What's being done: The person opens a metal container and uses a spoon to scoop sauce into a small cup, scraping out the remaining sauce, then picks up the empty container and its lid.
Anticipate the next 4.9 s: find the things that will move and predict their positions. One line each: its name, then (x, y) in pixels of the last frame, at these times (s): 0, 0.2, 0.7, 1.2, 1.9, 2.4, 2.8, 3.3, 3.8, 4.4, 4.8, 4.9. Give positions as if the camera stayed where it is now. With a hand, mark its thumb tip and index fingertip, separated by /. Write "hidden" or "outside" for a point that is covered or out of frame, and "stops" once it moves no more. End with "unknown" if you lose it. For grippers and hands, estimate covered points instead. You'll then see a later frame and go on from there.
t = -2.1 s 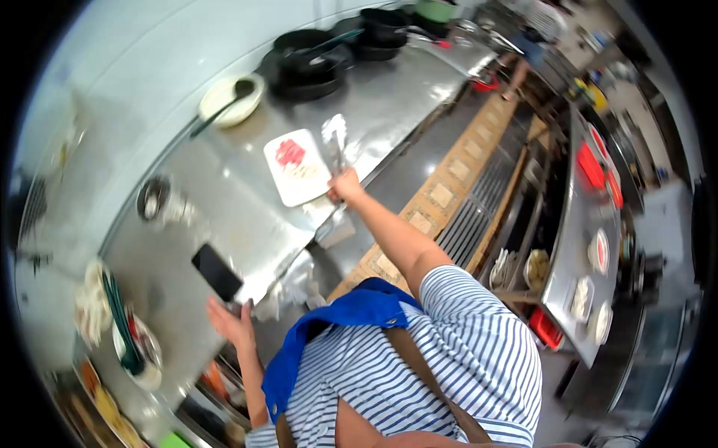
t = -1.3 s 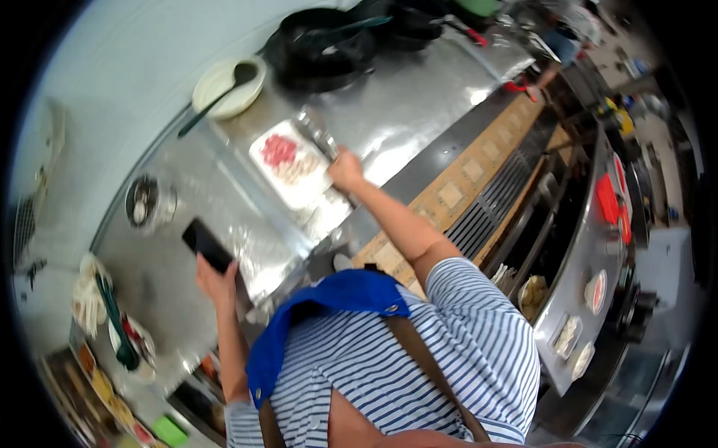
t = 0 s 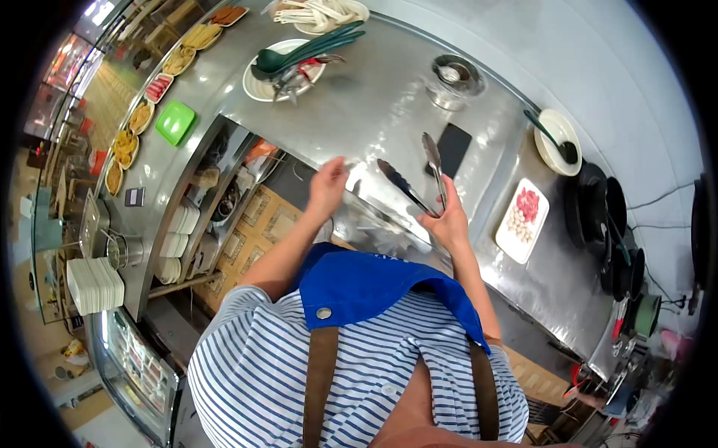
metal tongs: (422, 185) (402, 145) (378, 127) (382, 116) (379, 112) (368, 119) (365, 111) (374, 88) (360, 62) (359, 67) (367, 71) (369, 69)
black smartphone: (450, 151) (450, 151) (450, 151) (450, 151) (450, 151) (450, 151) (450, 151) (472, 145) (486, 143) stops
white bowl of green ladles and scissors: (285, 71) (285, 71) (292, 73) (256, 75) (225, 45) (234, 31) stops
crumpled white tissue: hidden hidden hidden hidden hidden hidden (333, 183) hidden hidden hidden (343, 197) (342, 196)
left hand: (347, 175)/(342, 160) (274, 125)/(271, 122) (268, 92)/(274, 85) (232, 102)/(241, 96) (228, 59)/(222, 54) (246, 37)/(255, 39) (305, 79)/(309, 63) (362, 127)/(379, 111) (350, 117)/(361, 99) (342, 105)/(360, 96) (357, 103)/(372, 100) (357, 109)/(368, 109)
right hand: (423, 217)/(446, 178) (399, 176)/(419, 146) (379, 158)/(391, 141) (390, 152)/(394, 137) (378, 151)/(390, 139) (365, 153)/(372, 145) (381, 143)/(408, 133) (451, 155)/(477, 156) (462, 102)/(461, 104) (401, 170)/(407, 162) (353, 207)/(362, 199) (352, 210)/(361, 200)

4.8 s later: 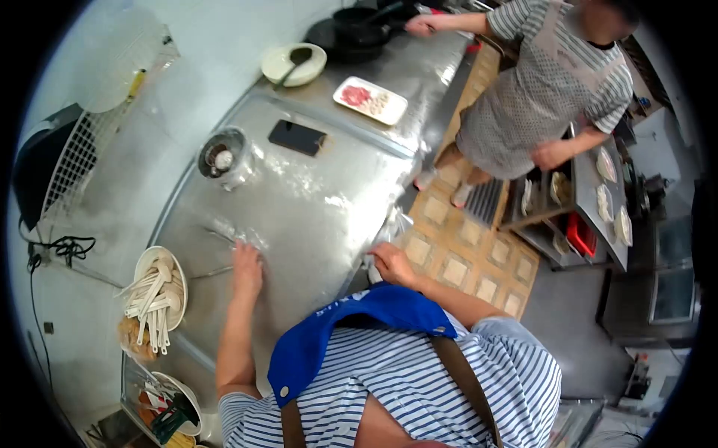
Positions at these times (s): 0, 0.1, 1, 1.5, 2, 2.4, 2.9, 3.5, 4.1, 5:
metal tongs: (222, 253) (221, 250) (206, 221) (196, 199) stops
black smartphone: (297, 138) (297, 138) (297, 138) (297, 138) (297, 138) (297, 138) (297, 138) (297, 138) (297, 138) (266, 118)
plastic-lined metal bowl: (226, 158) (226, 158) (226, 158) (226, 158) (224, 155) (260, 164) (277, 170) (275, 171) (281, 173) (296, 182)
metal seasoning shaker: (223, 160) (223, 160) (223, 160) (228, 153) (177, 163) (188, 187) stops
small metal cup: (217, 153) (217, 153) (217, 153) (217, 153) (217, 153) (217, 153) (264, 162) (223, 137) (218, 151) (211, 169)
long metal spoon: hidden hidden hidden hidden hidden (257, 148) (241, 136) (220, 120) (216, 131) (210, 147)
left hand: (259, 264)/(255, 248) (264, 265)/(264, 253) (216, 165)/(213, 164) (234, 154)/(215, 149) (178, 157)/(158, 155) (186, 180)/(166, 177) (267, 186)/(270, 146) (227, 146)/(213, 115) (233, 159)/(213, 141) (257, 210)/(241, 210)
right hand: (377, 259)/(369, 252) (378, 261)/(369, 254) (360, 218)/(352, 215) (283, 167)/(278, 166) (242, 145)/(252, 137) (283, 155)/(286, 145) (295, 170)/(300, 157) (301, 168)/(303, 156) (306, 170)/(312, 162) (282, 128)/(289, 113)

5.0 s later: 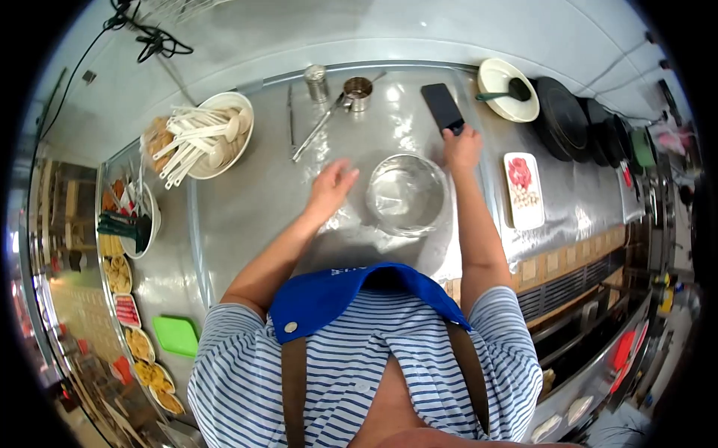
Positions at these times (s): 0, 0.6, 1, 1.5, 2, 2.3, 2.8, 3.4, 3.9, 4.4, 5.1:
metal tongs: (305, 128) (294, 133) (274, 131) stops
plastic-lined metal bowl: (407, 195) (410, 195) (426, 182) (439, 173) (454, 170) stops
crumpled white tissue: hidden hidden hidden hidden hidden hidden (422, 364) hidden hidden hidden (534, 322)
left hand: (355, 179)/(342, 159) (300, 156)/(284, 151) (291, 166)/(266, 148) (288, 202)/(270, 180) (275, 195)/(270, 172) (387, 315)/(402, 307) (406, 378)/(411, 364) (511, 282)/(501, 271) (485, 201)/(480, 203) (486, 209)/(487, 208) (528, 301)/(525, 297)
right hand: (445, 135)/(464, 130) (439, 206)/(447, 201) (454, 198)/(470, 193) (433, 211)/(435, 196) (397, 310)/(397, 303) (394, 350)/(395, 341) (419, 368)/(421, 361) (456, 365)/(458, 361) (477, 353)/(475, 349) (483, 351)/(481, 349) (541, 319)/(534, 317)

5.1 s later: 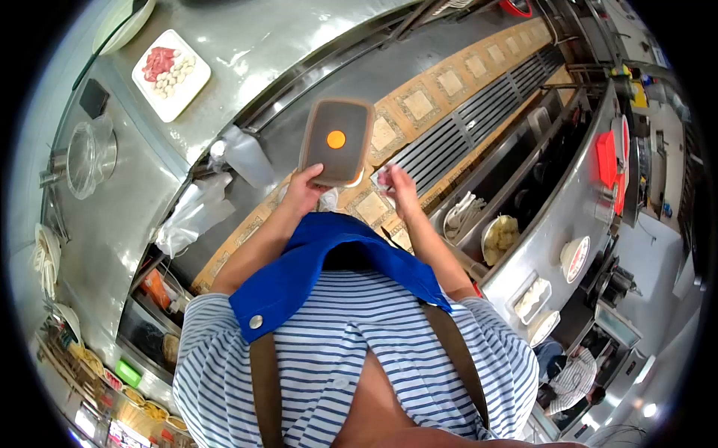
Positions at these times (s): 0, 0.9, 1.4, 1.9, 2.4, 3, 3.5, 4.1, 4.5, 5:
small metal cup: (58, 164) (58, 164) (58, 164) (58, 164) (58, 164) (58, 164) (58, 164) (53, 166) (41, 243) (66, 290)
long metal spoon: hidden hidden hidden hidden hidden hidden (27, 187) (36, 169) (23, 256) (58, 320)
rectangular metal sauce container: (337, 147) (129, 269) (102, 269) (100, 275) (112, 271) (112, 279) (106, 275) (101, 254) (90, 261) (87, 260)
orange-rimmed lid: (335, 140) (130, 254) (106, 252) (115, 250) (81, 306) (76, 200) stops
crumpled white tissue: (384, 179) hidden hidden hidden hidden hidden hidden (223, 226) stops
left hand: (317, 164)/(325, 159) (138, 311)/(138, 294) (104, 316)/(99, 310) (82, 291)/(79, 283) (58, 325)/(56, 324) (69, 264)/(65, 259) (52, 239)/(48, 232) (56, 171)/(58, 173) (42, 248)/(46, 251) (64, 293)/(69, 297)
right hand: (390, 171)/(383, 171) (127, 280)/(116, 257) (85, 260)/(81, 252) (76, 257)/(85, 257) (86, 242)/(89, 241) (106, 269)/(113, 268) (102, 270)/(108, 276) (101, 256)/(108, 251) (82, 259)/(83, 240) (61, 288)/(64, 272)

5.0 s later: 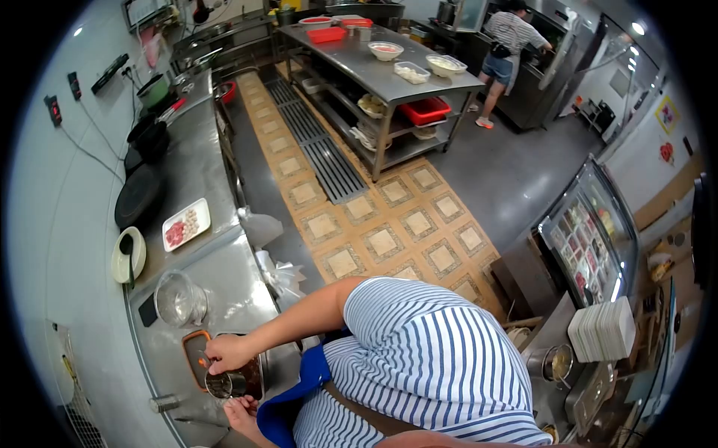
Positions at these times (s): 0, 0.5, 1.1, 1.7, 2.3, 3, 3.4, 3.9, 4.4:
small metal cup: (224, 383) (228, 381) (211, 423) (210, 410) (207, 415) (209, 403) (210, 404) (213, 410) (212, 413)
long metal spoon: (214, 371) (210, 382) (205, 393) (225, 376) (232, 375) (201, 363) (202, 405) (220, 392) (234, 381)
left hand: (227, 399)/(238, 403) (231, 394)/(240, 399) (229, 417)/(237, 417) (233, 411)/(237, 408) (228, 415)/(235, 412) (228, 404)/(236, 404) (228, 404)/(237, 402) (236, 412)/(242, 410) (234, 414)/(241, 411)
right hand: (216, 376)/(212, 365) (214, 367)/(213, 363) (206, 352)/(205, 355) (233, 356)/(234, 356) (236, 349)/(237, 353) (200, 331)/(202, 334) (220, 378)/(215, 379) (235, 334)/(234, 334) (237, 358)/(239, 362)

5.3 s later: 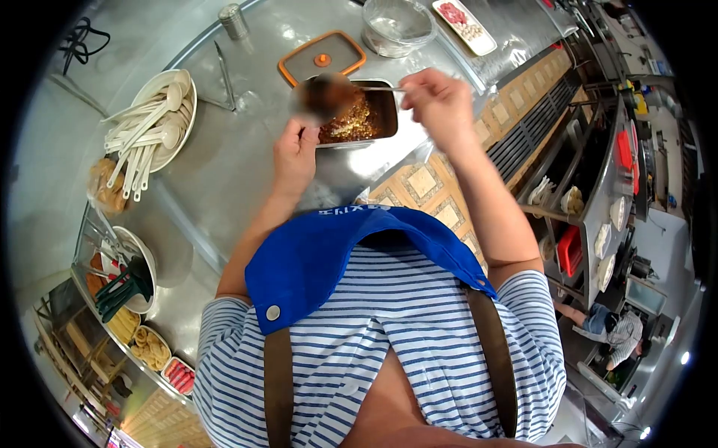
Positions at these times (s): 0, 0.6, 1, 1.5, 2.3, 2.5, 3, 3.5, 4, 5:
small metal cup: (321, 97) (290, 98) (293, 94) (286, 93) (315, 98) (294, 100) (291, 101) stops
long metal spoon: (376, 88) (359, 110) (352, 120) (360, 120) (339, 101) (364, 75) (359, 113) (349, 131) (372, 116) (363, 106)
left hand: (314, 124)/(316, 134) (289, 124)/(294, 133) (289, 120)/(297, 128) (283, 119)/(292, 128) (306, 121)/(311, 134) (291, 125)/(297, 136) (287, 128)/(293, 137) stops
right hand: (404, 88)/(401, 90) (384, 98)/(384, 96) (367, 122)/(363, 123) (378, 114)/(372, 116) (376, 115)/(362, 105) (403, 97)/(397, 89) (386, 120)/(383, 115) (366, 122)/(361, 122) (388, 111)/(382, 112) (381, 113)/(377, 108)

